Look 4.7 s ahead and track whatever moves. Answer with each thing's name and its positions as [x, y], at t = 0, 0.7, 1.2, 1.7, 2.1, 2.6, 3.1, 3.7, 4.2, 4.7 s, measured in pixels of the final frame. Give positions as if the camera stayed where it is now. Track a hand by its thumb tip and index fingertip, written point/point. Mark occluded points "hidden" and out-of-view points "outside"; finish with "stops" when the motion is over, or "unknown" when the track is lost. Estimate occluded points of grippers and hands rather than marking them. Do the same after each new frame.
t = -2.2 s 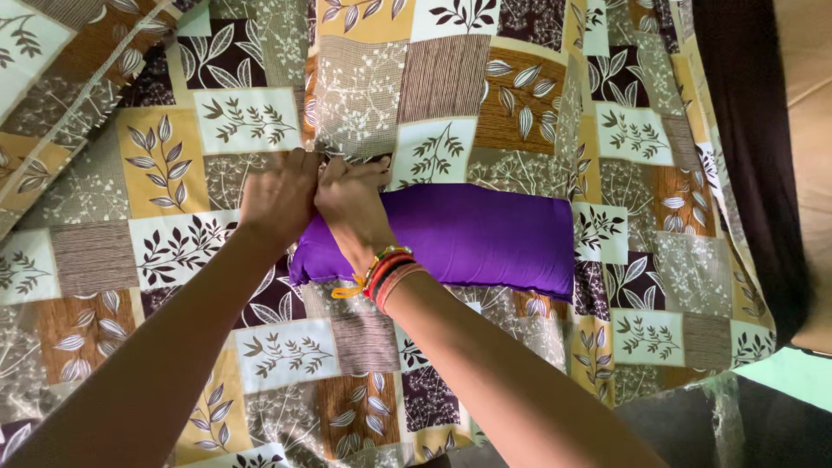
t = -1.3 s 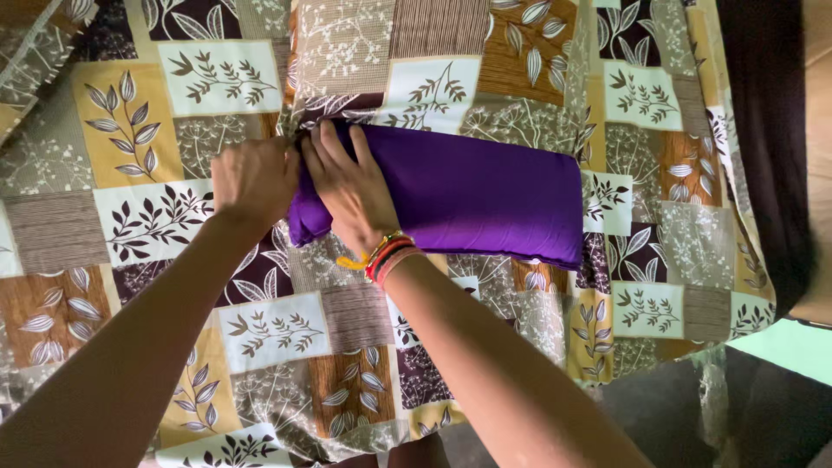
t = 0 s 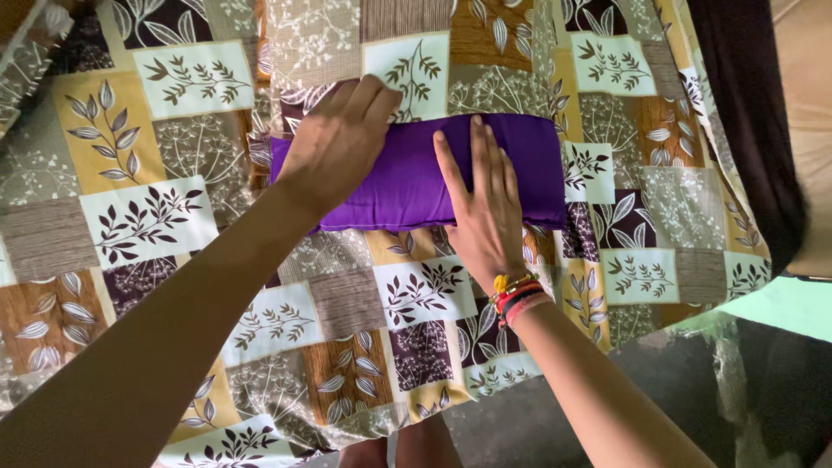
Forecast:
purple pillow: [416, 174] [431, 181] [402, 177] [379, 185] [405, 180] [394, 183] [385, 154] [407, 166] [392, 184] [400, 175]
leaf-patterned patchwork pillowcase: [410, 49] [405, 52] [388, 53] [381, 49] [401, 56] [376, 69] [382, 65] [381, 73] [387, 62] [391, 57]
left hand: [376, 119]/[388, 102] [413, 139]/[424, 116] [528, 109]/[536, 98] [531, 135]/[532, 134] [527, 148]/[537, 134] [225, 159]/[201, 136] [235, 206]/[237, 199] [232, 143]/[236, 100] [401, 145]/[411, 82] [388, 138]/[405, 107]
right hand: [444, 219]/[441, 131] [441, 214]/[450, 140] [514, 172]/[548, 121] [474, 161]/[499, 135] [490, 165]/[534, 139] [246, 229]/[237, 181] [280, 134]/[264, 99] [329, 210]/[311, 129] [413, 130]/[410, 108] [437, 132]/[445, 104]

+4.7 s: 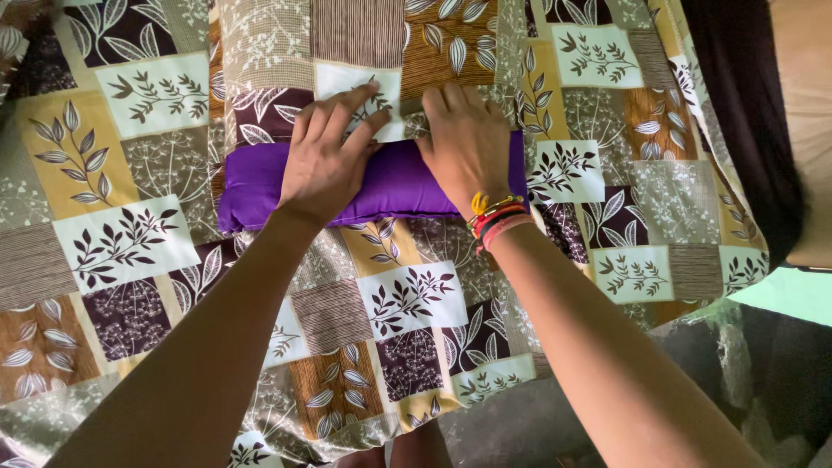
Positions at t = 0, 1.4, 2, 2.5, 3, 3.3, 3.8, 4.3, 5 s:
purple pillow: [383, 182] [415, 221] stops
leaf-patterned patchwork pillowcase: [370, 58] outside stops
left hand: [370, 144]/[385, 113] outside outside outside outside outside outside outside [297, 23]/outside
right hand: [420, 137]/[427, 108] outside outside outside unknown

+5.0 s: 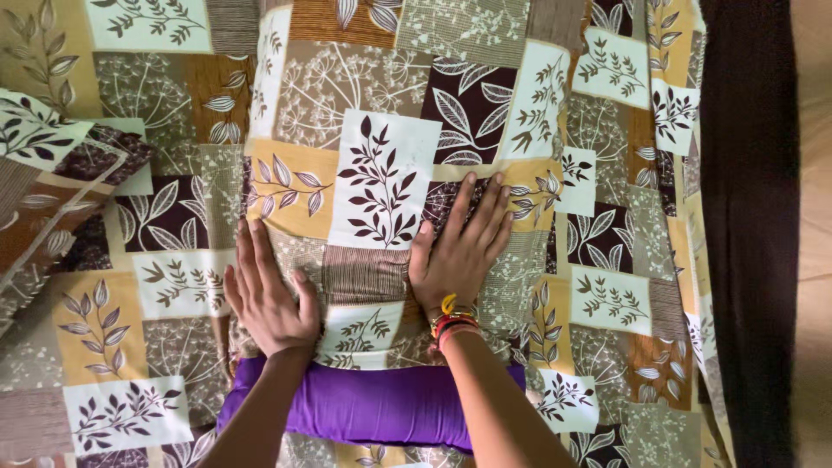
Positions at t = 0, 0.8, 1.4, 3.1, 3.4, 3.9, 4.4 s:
left hand: [296, 267]/[252, 223] [287, 265]/[254, 219] [281, 266]/[250, 223] [280, 262]/[251, 218] [282, 260]/[252, 216] [278, 257]/[248, 214] [276, 255]/[248, 211]
right hand: [429, 222]/[474, 175] [288, 49]/[325, 57] [449, 220]/[514, 189] [363, 91]/[407, 37] [422, 128]/[473, 77] [348, 234]/[413, 181] [447, 255]/[499, 225]

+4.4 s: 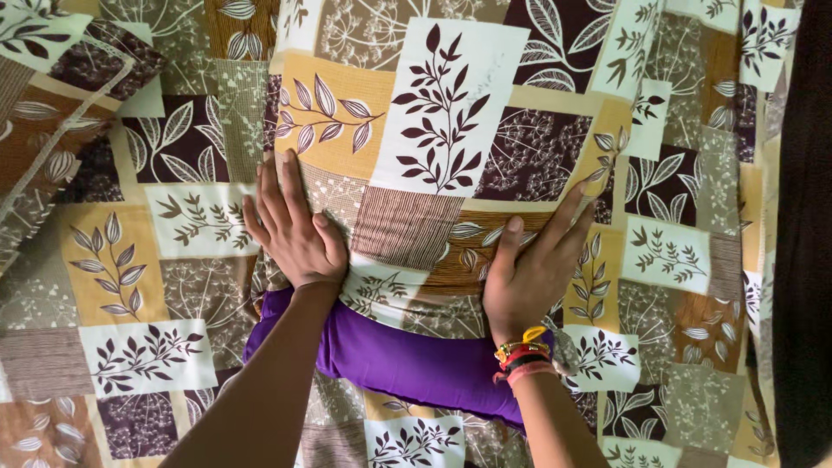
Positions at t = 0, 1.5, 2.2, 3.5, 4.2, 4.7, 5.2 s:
purple pillow: [403, 367] [398, 372] outside outside [382, 423] [402, 430] [414, 431]
leaf-patterned patchwork pillowcase: [462, 117] [433, 180] [426, 230] [439, 236] [435, 213] [443, 212] [446, 209]
left hand: [316, 206]/[283, 151] [260, 295]/[258, 280] [424, 367]/[438, 347] [369, 341]/[369, 332] [265, 292]/[262, 294] [271, 285]/[265, 287] [275, 313]/[273, 289]
right hand: [518, 221]/[582, 191] [555, 350]/[550, 345] [485, 375]/[480, 366] [416, 380]/[429, 377] [419, 364]/[425, 350] [534, 356]/[554, 355] [563, 334]/[580, 334]

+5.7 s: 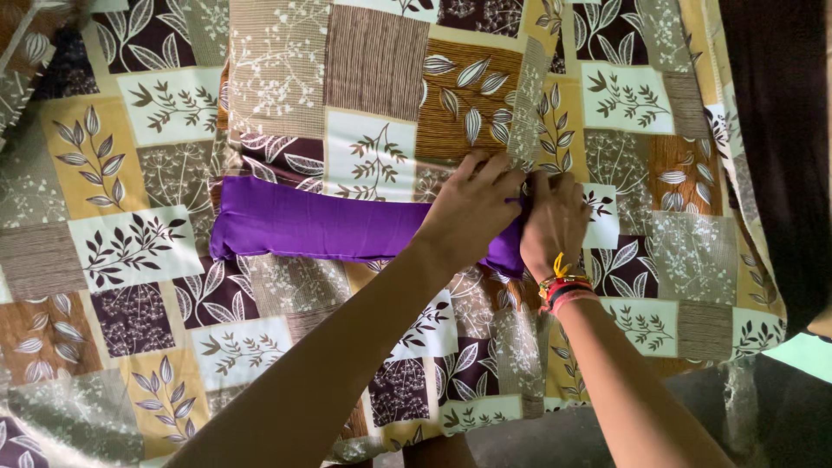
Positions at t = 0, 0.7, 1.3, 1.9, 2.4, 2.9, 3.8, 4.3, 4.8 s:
purple pillow: [364, 229] [384, 214] [422, 219] [425, 209] [387, 205] [399, 206] [410, 216] [370, 201] [394, 215]
leaf-patterned patchwork pillowcase: [387, 86] [404, 78] [416, 86] [423, 89] [397, 88] [388, 89] [386, 98] stops
left hand: [493, 219]/[501, 211] [515, 188]/[531, 169] [291, 152]/[269, 116] [287, 205]/[303, 198] [216, 223]/[220, 204] [257, 161]/[273, 166] [292, 198]/[312, 145] [323, 189]/[329, 134] [383, 187]/[405, 146]
right hand: [534, 198]/[537, 181] [547, 215]/[536, 216] [529, 242]/[529, 236] [346, 236]/[351, 225] [298, 235]/[305, 242] [289, 230]/[287, 165] [335, 250]/[327, 250] [380, 165]/[381, 141] [409, 201]/[408, 189]

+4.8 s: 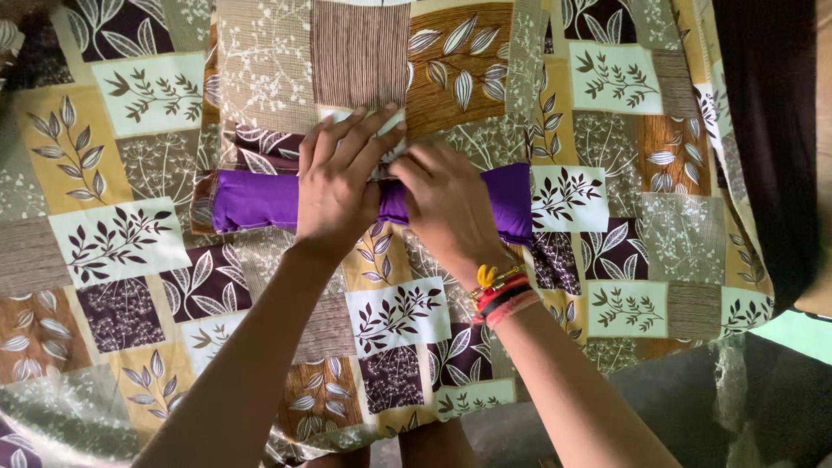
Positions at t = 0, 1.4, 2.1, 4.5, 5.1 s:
purple pillow: [387, 202] [352, 197] [376, 203] [305, 119] [305, 119]
leaf-patterned patchwork pillowcase: [374, 75] [381, 51] [393, 32] outside outside
left hand: [375, 171]/[397, 127] [432, 165]/[459, 154] [438, 194]/[430, 163] outside outside
right hand: [403, 186]/[402, 174] [535, 170]/[535, 171] [536, 223]/[545, 222] unknown

